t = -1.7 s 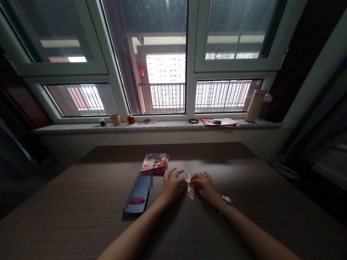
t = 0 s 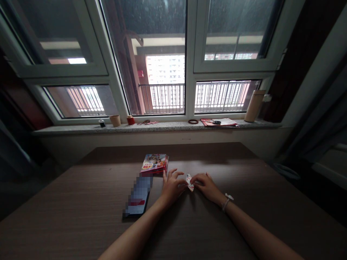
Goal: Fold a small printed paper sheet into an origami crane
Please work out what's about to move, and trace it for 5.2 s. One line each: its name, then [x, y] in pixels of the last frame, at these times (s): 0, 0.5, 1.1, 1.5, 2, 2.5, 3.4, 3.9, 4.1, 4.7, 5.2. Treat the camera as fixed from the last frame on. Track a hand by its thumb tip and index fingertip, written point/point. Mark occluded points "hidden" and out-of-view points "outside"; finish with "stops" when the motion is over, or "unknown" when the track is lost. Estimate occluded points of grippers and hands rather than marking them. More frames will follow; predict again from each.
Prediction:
left hand: [187, 187]/[188, 185] [187, 185]/[187, 185] [187, 183]/[186, 184] [187, 182]/[186, 183] [187, 182]/[186, 183] [187, 182]/[186, 184] [186, 182]/[185, 182] [187, 182]/[185, 182] [187, 182]/[186, 178] [188, 183]/[186, 183] [189, 184]/[186, 182]

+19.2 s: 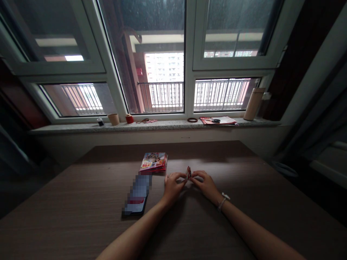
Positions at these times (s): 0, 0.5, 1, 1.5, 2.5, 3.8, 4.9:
small folded printed paper: [189, 174] [188, 174] [188, 177] [186, 180] [189, 184] [186, 181] [186, 181]

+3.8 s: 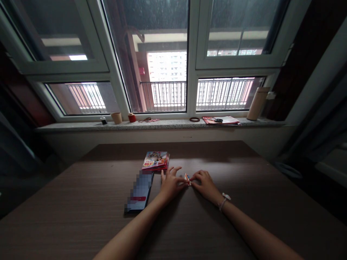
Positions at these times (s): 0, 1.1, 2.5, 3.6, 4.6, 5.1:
left hand: [187, 185]/[188, 182] [187, 180]/[186, 174] [189, 180]/[187, 173] [187, 180]/[185, 169] [185, 180]/[185, 177] [185, 180]/[184, 177]

